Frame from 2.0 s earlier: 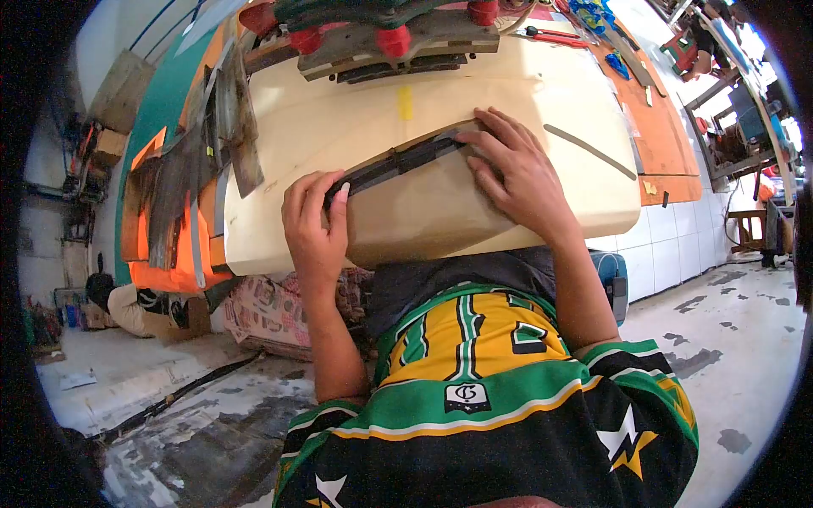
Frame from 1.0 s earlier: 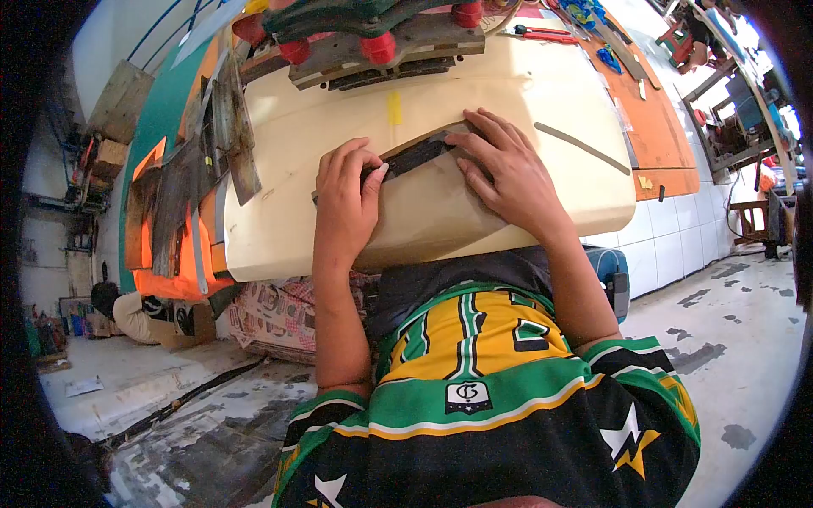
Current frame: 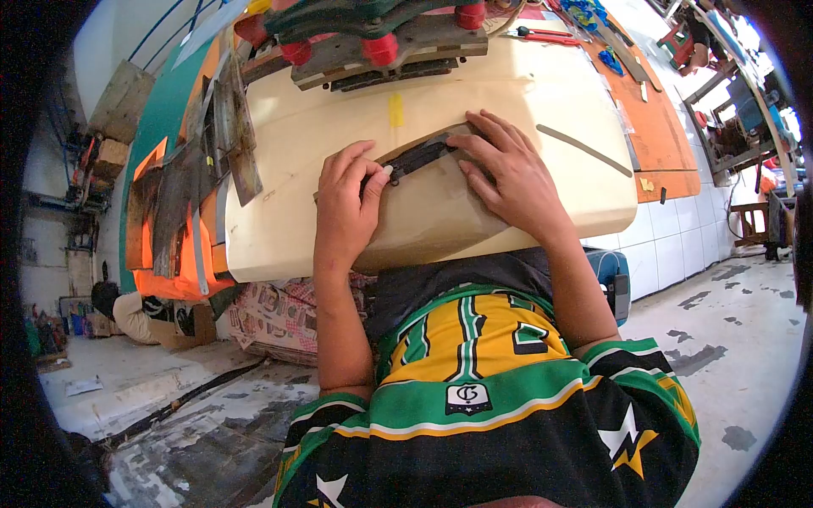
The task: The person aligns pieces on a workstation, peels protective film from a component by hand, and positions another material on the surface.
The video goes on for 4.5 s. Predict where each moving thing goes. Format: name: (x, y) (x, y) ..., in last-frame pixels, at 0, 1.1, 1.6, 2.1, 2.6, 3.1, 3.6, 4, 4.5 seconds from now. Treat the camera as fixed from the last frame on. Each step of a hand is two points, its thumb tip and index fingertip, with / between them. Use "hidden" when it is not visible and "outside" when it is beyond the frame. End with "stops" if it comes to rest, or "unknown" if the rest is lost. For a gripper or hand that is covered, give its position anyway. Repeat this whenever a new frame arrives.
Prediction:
left hand: (384, 171)/(374, 172) (367, 181)/(382, 163) (378, 176)/(381, 156) (360, 176)/(371, 150) (566, 491)/(618, 442) (574, 503)/(606, 445) (437, 303)/(454, 274) (391, 189)/(377, 171) (383, 175)/(376, 169)

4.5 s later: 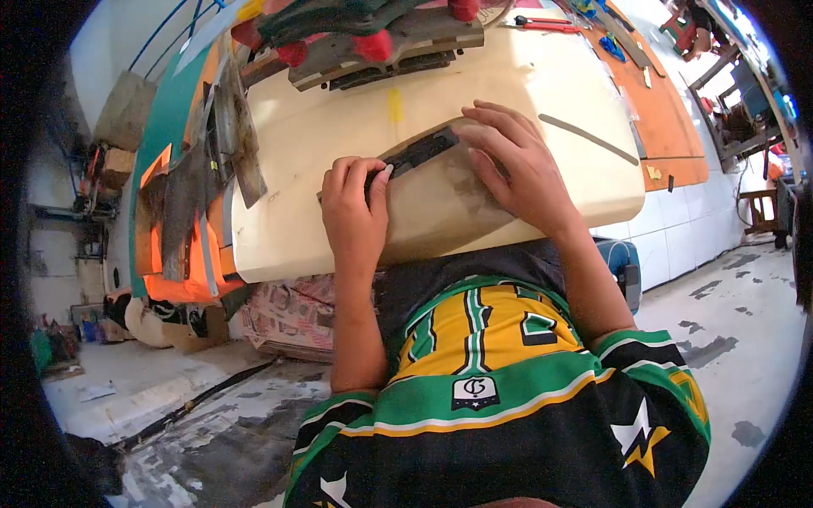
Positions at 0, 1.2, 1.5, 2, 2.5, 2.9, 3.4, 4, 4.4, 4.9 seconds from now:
black zipper strip: (401, 160) (380, 170) (386, 169) (399, 161) (350, 190) (351, 187) (424, 145) (387, 169) (388, 142) (388, 142)
translucent brown slotted sheet: (426, 201) (415, 204) (415, 202) (425, 195) (435, 193) (438, 191) (430, 192) (425, 199) (418, 211) (402, 171)
left hand: (384, 171)/(377, 166) (368, 176)/(367, 162) (374, 176)/(370, 164) (378, 174)/(372, 169) (428, 153)/(417, 137) (436, 151)/(426, 133) (416, 152)/(408, 142) (384, 225)/(379, 198) (375, 219)/(350, 182) (301, 177)/(265, 151)
right hand: (475, 155)/(462, 131) (386, 180)/(390, 167) (393, 164)/(395, 151) (432, 130)/(436, 119) (437, 120)/(439, 115) (448, 117)/(444, 113) (444, 119)/(440, 116) (462, 140)/(472, 123) (461, 164)/(460, 147) (496, 91)/(510, 69)

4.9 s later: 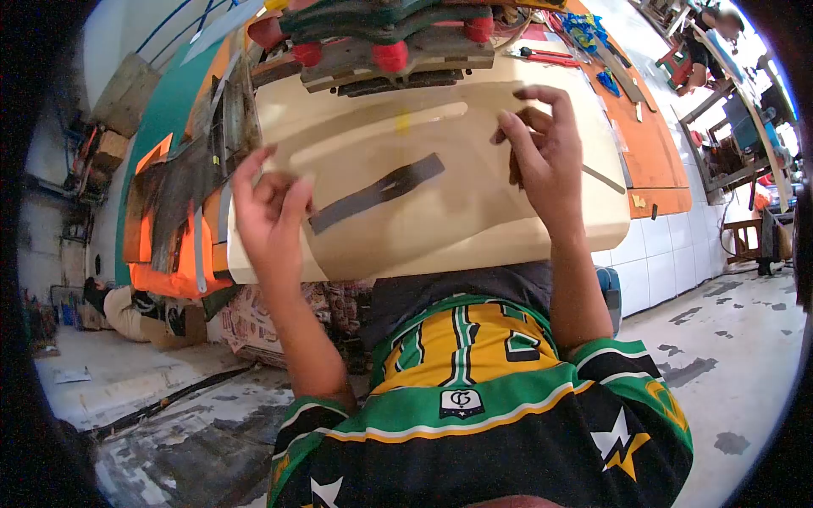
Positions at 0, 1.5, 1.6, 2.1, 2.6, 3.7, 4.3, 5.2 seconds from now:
translucent brown slotted sheet: (409, 184) (414, 117) stops
right hand: (502, 117)/(517, 99) (470, 154)/(486, 126) (469, 153)/(486, 125) (472, 153)/(489, 126) stops

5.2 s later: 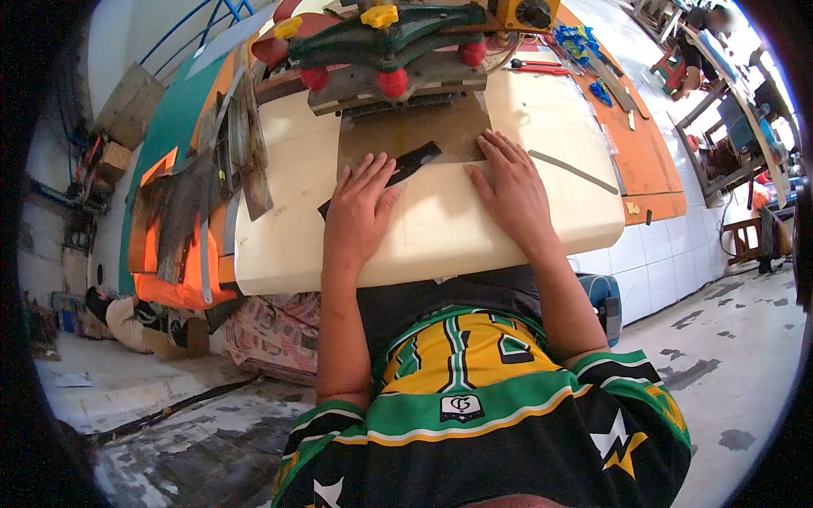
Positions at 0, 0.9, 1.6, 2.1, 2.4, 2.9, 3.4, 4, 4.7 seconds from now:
black zipper strip: (400, 166) (400, 166) (395, 171) (400, 214) (417, 202) (426, 199) (401, 204) stops
right hand: (472, 166)/(487, 138) (474, 167)/(478, 142) (477, 170)/(478, 144) (460, 198)/(445, 183) (452, 210)/(444, 193) (452, 206)/(443, 191) (454, 202)/(444, 189) (453, 204)/(443, 190) (458, 202)/(456, 194)

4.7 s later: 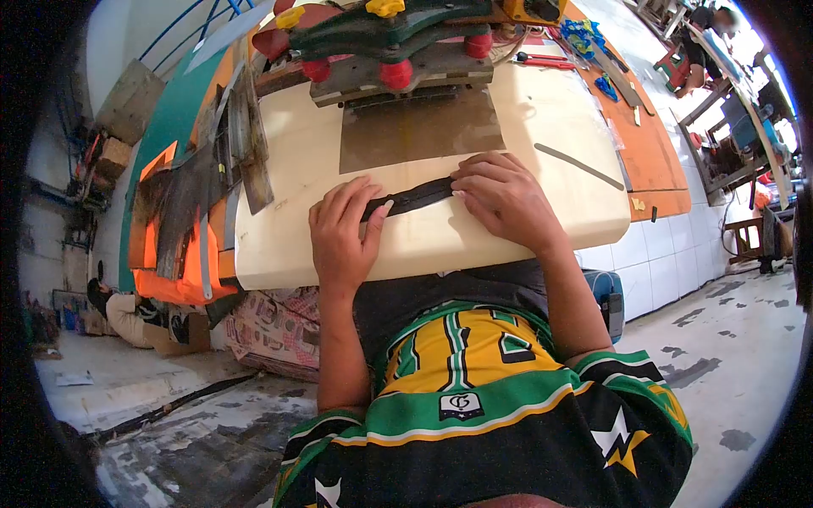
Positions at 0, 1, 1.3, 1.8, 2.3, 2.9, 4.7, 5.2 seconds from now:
left hand: (384, 208)/(375, 191) (379, 211)/(379, 205) (383, 214)/(380, 210) (387, 217)/(382, 216) (391, 224)/(383, 220) (396, 230)/(388, 224) stops
right hand: (464, 196)/(462, 188) (457, 213)/(456, 204) stops

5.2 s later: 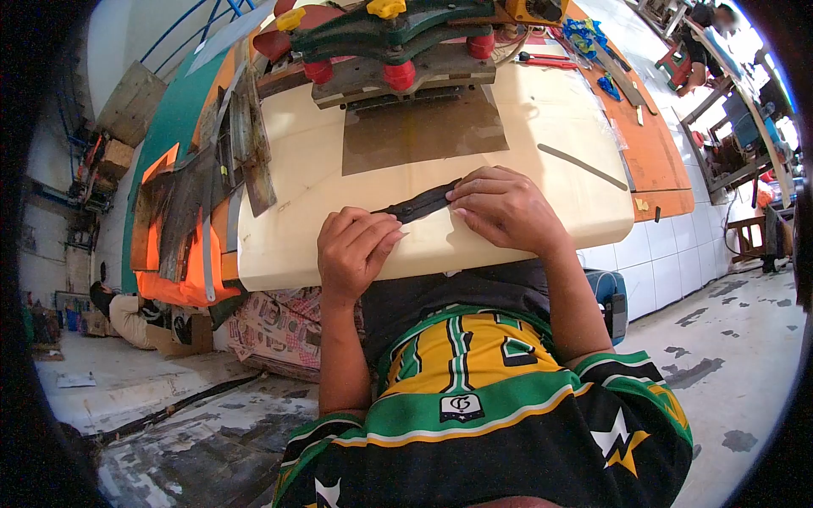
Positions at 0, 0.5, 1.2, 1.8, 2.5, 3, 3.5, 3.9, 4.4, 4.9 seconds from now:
left hand: (400, 232)/(392, 224) (408, 223)/(384, 179) (410, 216)/(381, 172) unknown
right hand: (461, 213)/(457, 206) (464, 210)/(458, 196) (451, 199)/(460, 147) (451, 197)/(463, 155) (451, 194)/(464, 155) (451, 193)/(464, 154) (451, 190)/(470, 132) (455, 182)/(472, 127) (457, 183)/(473, 139) (458, 187)/(471, 153)

